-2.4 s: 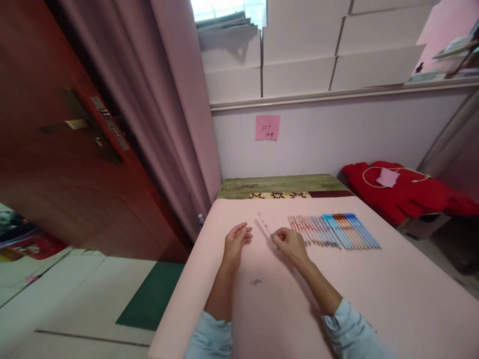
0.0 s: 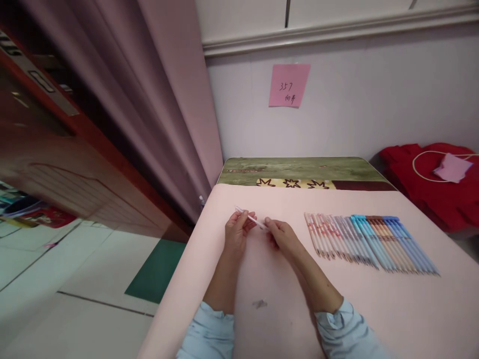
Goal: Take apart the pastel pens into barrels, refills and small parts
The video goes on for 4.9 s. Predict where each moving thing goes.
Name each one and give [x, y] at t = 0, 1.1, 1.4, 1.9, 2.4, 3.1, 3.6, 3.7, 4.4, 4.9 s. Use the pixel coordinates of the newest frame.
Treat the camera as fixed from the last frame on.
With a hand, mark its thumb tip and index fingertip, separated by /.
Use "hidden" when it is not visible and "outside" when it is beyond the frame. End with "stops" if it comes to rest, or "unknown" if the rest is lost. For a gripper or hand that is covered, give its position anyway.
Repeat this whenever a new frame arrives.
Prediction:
pink patterned pen (barrel): [310, 229] [310, 229] [310, 229] [310, 229] [310, 229] [307, 218] [269, 222] [260, 223] [249, 216] [249, 215]
white pen refill: hidden [263, 227] [259, 226] [265, 231] [263, 237] stops
left hand: [248, 212]/[247, 213] [244, 211]/[243, 215] [245, 211]/[243, 213] [251, 217]/[248, 221] [245, 218]/[246, 221] [244, 215]/[244, 216] [254, 215]/[257, 211] [257, 216]/[261, 213] [253, 216]/[255, 217] [253, 214]/[256, 217]
right hand: [264, 222]/[263, 230] [274, 220]/[276, 222] [263, 231]/[264, 231] [274, 225]/[278, 228] [310, 230]/[316, 228] [310, 228]/[313, 226] [272, 219]/[272, 225] [262, 221]/[261, 229] [259, 226]/[256, 237] [258, 227]/[262, 230]

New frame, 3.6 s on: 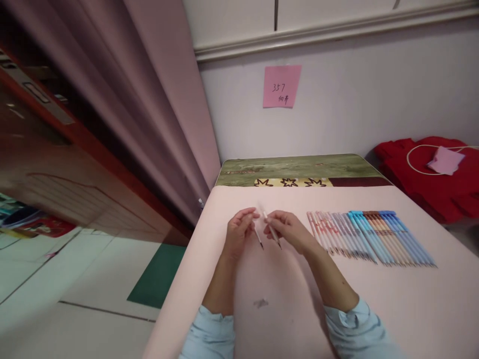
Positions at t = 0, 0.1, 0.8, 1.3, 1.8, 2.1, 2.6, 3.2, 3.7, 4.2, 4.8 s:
pink patterned pen (barrel): [266, 221] [256, 223] [244, 216] [245, 216] [246, 215] [246, 214] [246, 214] [238, 219] hidden hidden [244, 222]
white pen refill: hidden hidden hidden hidden hidden hidden hidden [267, 216] [257, 222] [258, 227] [260, 225]
left hand: [252, 215]/[254, 211] [254, 216]/[259, 213] [251, 216]/[253, 217] [251, 214]/[254, 217] [251, 214]/[253, 216] [251, 214]/[253, 216] [251, 214]/[252, 216] [245, 222]/[239, 220] [249, 216]/[250, 221] [249, 213]/[250, 223] [240, 215]/[240, 216]
right hand: [269, 219]/[269, 225] [259, 221]/[259, 229] [256, 226]/[254, 236] [256, 227]/[260, 230] [258, 221]/[259, 232] [256, 224]/[259, 229] [258, 222]/[260, 234] [268, 222]/[271, 226] [260, 225]/[262, 232] [269, 232]/[272, 231] [311, 220]/[316, 222]

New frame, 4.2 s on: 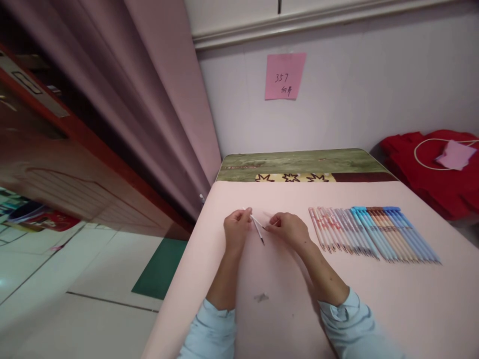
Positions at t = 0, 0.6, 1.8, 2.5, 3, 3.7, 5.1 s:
pink patterned pen (barrel): [314, 223] [314, 218] [260, 214] [250, 208] [250, 208] [249, 208] [243, 219]
left hand: [250, 209]/[250, 218] [240, 211]/[241, 212] [259, 210]/[264, 209] [254, 208]/[254, 208] [254, 208]/[254, 209] [254, 207]/[254, 209] [238, 214]/[236, 223]
right hand: [270, 228]/[273, 227] [313, 216]/[318, 218] [263, 213]/[262, 225] [260, 220]/[262, 225] [262, 217]/[263, 225] [262, 216]/[265, 227] [277, 211]/[280, 216]

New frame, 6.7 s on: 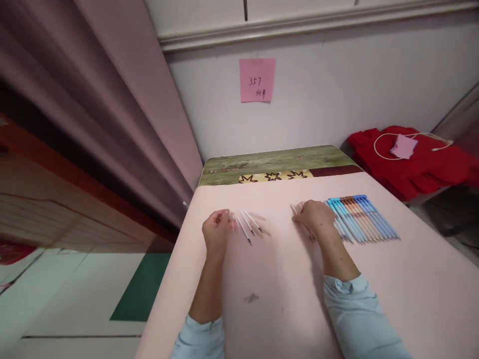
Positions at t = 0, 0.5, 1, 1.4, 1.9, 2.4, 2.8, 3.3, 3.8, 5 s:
pink patterned pen (barrel): [296, 212] [245, 217] [233, 211] [231, 210] [229, 210] [231, 210] [233, 210] [227, 209] [218, 212] [221, 226]
white pen refill: hidden hidden hidden hidden hidden hidden hidden [242, 216] [232, 219] [254, 220]
left hand: [230, 211]/[230, 213] [244, 211]/[250, 209] [240, 212]/[242, 210] [236, 210]/[237, 209] [235, 210]/[236, 209] [237, 210]/[237, 209] [238, 210]/[239, 209] [233, 209]/[232, 209] [224, 209]/[223, 211] [222, 224]/[221, 227]
right hand: [297, 218]/[303, 214] [246, 213]/[248, 227] [244, 220]/[244, 228] [246, 215]/[249, 228] [244, 223]/[249, 221] [246, 215]/[249, 228] [246, 216]/[251, 226] [246, 220]/[250, 223] [263, 218]/[265, 224] [261, 214]/[264, 221]

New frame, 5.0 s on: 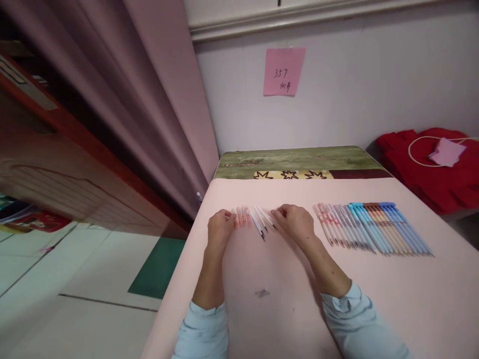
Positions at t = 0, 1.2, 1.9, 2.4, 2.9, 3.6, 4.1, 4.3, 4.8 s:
pink patterned pen (barrel): [320, 220] [261, 211] [248, 203] [248, 203] [248, 204] [248, 203] [229, 215] [229, 216] hidden
left hand: [236, 215]/[235, 219] [264, 206]/[271, 204] [253, 203]/[252, 203] [251, 201]/[250, 204] [252, 202]/[250, 205] [252, 201]/[250, 204] [233, 214]/[228, 218] [234, 217]/[231, 223] [249, 209]/[248, 212]
right hand: [276, 210]/[278, 217] [264, 207]/[264, 219] [256, 218]/[261, 219] [259, 211]/[260, 221] [259, 215]/[264, 219] [262, 208]/[264, 221] [270, 209]/[270, 217] [268, 211]/[268, 216] [261, 212]/[262, 215]

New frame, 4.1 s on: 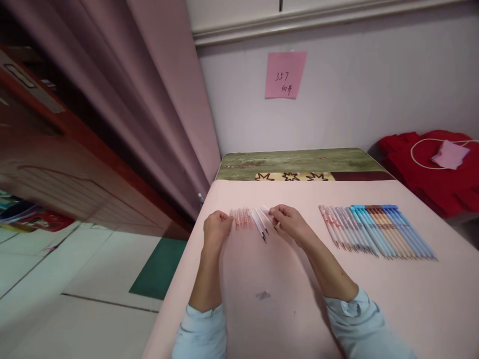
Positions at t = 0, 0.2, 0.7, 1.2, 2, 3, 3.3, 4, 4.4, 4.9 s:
pink patterned pen (barrel): [326, 222] [326, 222] [326, 222] [326, 222] hidden [328, 214] [320, 214] [257, 209] [258, 208] [255, 205]
white pen refill: [266, 210] [266, 210] [261, 211] [270, 220] [270, 220] [270, 220] [270, 220] hidden hidden hidden
left hand: [234, 216]/[229, 220] [235, 219]/[231, 225] [250, 210]/[249, 214] [256, 211]/[254, 218] [256, 210]/[255, 210] [283, 230]/[287, 227] [255, 207]/[256, 211] [258, 205]/[260, 206] [262, 210]/[265, 206] [260, 206]/[259, 206]
right hand: [271, 211]/[271, 218] [269, 212]/[269, 218] [262, 214]/[263, 217] [290, 210]/[291, 211] [314, 207]/[317, 209] [318, 209]/[323, 212] [319, 224]/[329, 219] [265, 213]/[263, 226] [266, 215]/[265, 228] [262, 219]/[266, 220]

